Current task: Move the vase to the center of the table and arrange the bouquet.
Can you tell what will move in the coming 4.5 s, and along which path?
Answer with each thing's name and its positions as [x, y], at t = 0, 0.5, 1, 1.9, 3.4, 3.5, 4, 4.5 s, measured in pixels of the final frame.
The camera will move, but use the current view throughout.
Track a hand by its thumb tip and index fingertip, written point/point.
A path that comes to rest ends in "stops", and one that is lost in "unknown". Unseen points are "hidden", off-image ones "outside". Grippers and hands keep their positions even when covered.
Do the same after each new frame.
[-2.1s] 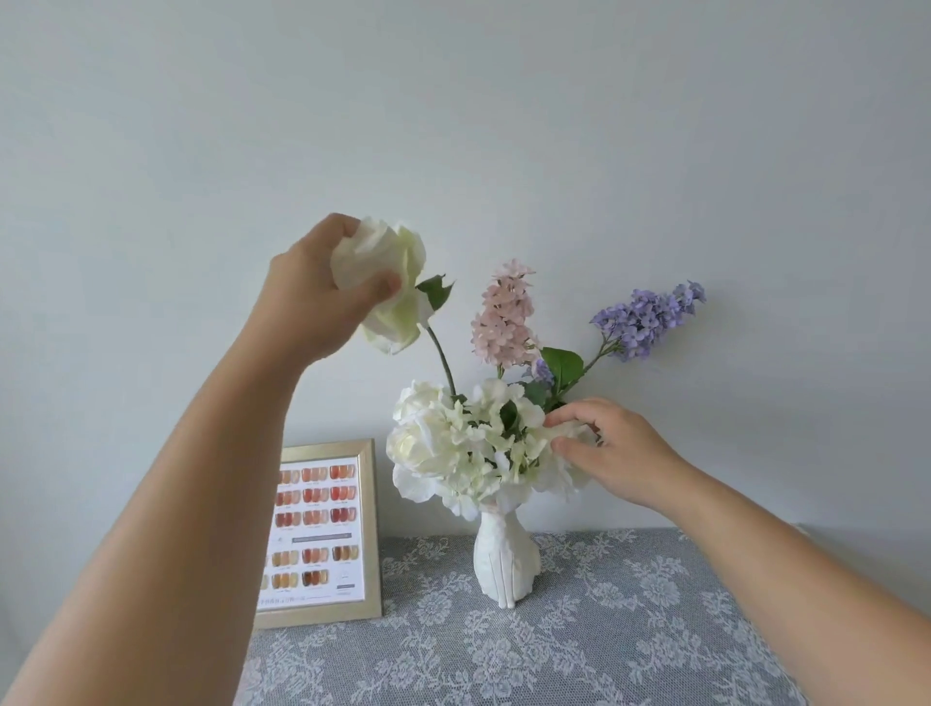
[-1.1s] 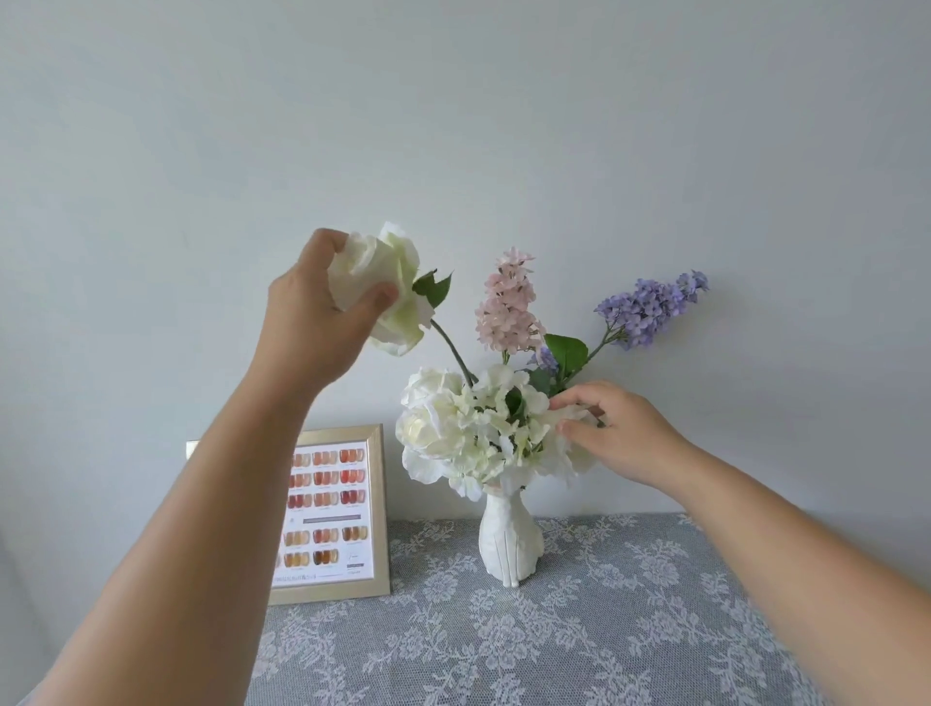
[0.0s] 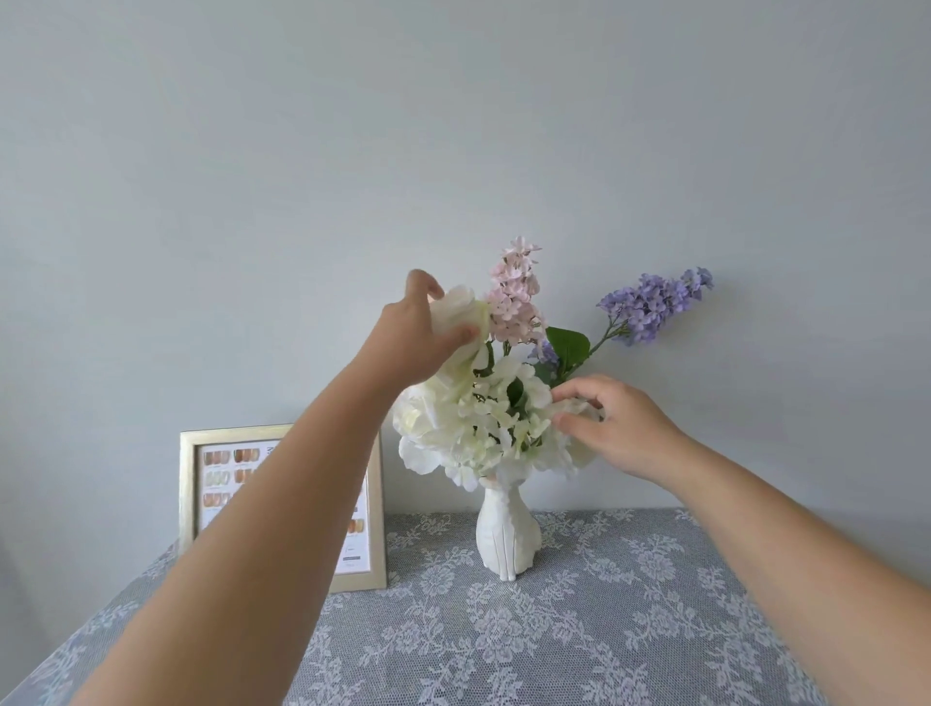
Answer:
white rose: [458, 328] [474, 378] [461, 378] [473, 391] stops
pink lilac stem: [514, 296] [514, 296] [514, 296] [515, 299] [451, 297] [455, 299] [458, 310] [464, 311]
purple lilac stem: [652, 304] [652, 304] [652, 304] [644, 294] [501, 295] [505, 297] [499, 296] [508, 311]
left hand: [475, 323]/[438, 298] [482, 366]/[463, 375] [465, 380]/[481, 361] [511, 358]/[490, 354] [482, 360]/[477, 340] [480, 359]/[477, 342] [483, 366]/[476, 361] [470, 360]/[463, 368]
right hand: [552, 417]/[542, 402] [554, 419]/[547, 403] [556, 416]/[542, 398] [572, 360]/[567, 345] [509, 371]/[510, 374] [515, 373]/[514, 378] [515, 365]/[513, 368] [528, 369]/[525, 374]

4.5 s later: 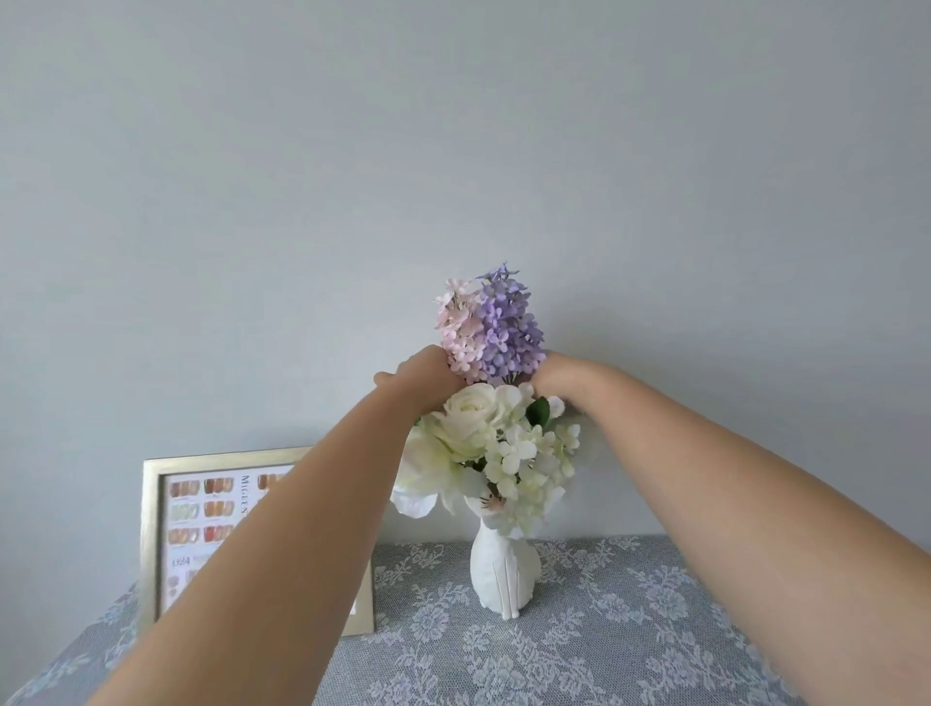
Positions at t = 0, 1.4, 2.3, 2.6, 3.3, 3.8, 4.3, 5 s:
white hydrangea stem: [525, 464] [525, 464] [525, 464] [525, 464] [525, 464] [542, 478] [552, 462] [556, 454]
left hand: [466, 380]/[458, 388] [480, 352]/[443, 299] [473, 351]/[459, 346] [416, 385]/[410, 367] [386, 407]/[392, 382] [459, 486]/[431, 446] [439, 495]/[398, 453] [534, 570]/[480, 521]
right hand: [528, 390]/[524, 394] [523, 381]/[531, 384] [520, 376]/[545, 383] [583, 389]/[586, 371] [598, 399]/[598, 377] [543, 480]/[534, 446] [560, 448]/[572, 406] [541, 486]/[555, 433]

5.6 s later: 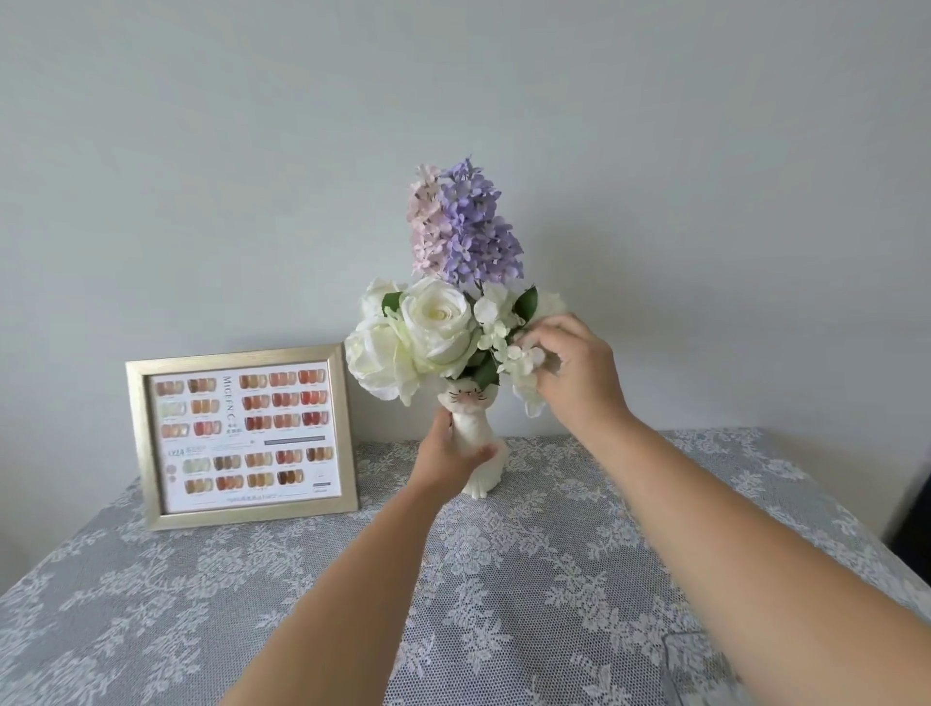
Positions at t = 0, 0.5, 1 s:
left hand: [499, 445]/[467, 410] [495, 448]/[470, 414] [422, 383]/[320, 335]
right hand: [538, 369]/[519, 349] [556, 368]/[530, 346] [586, 313]/[589, 284]

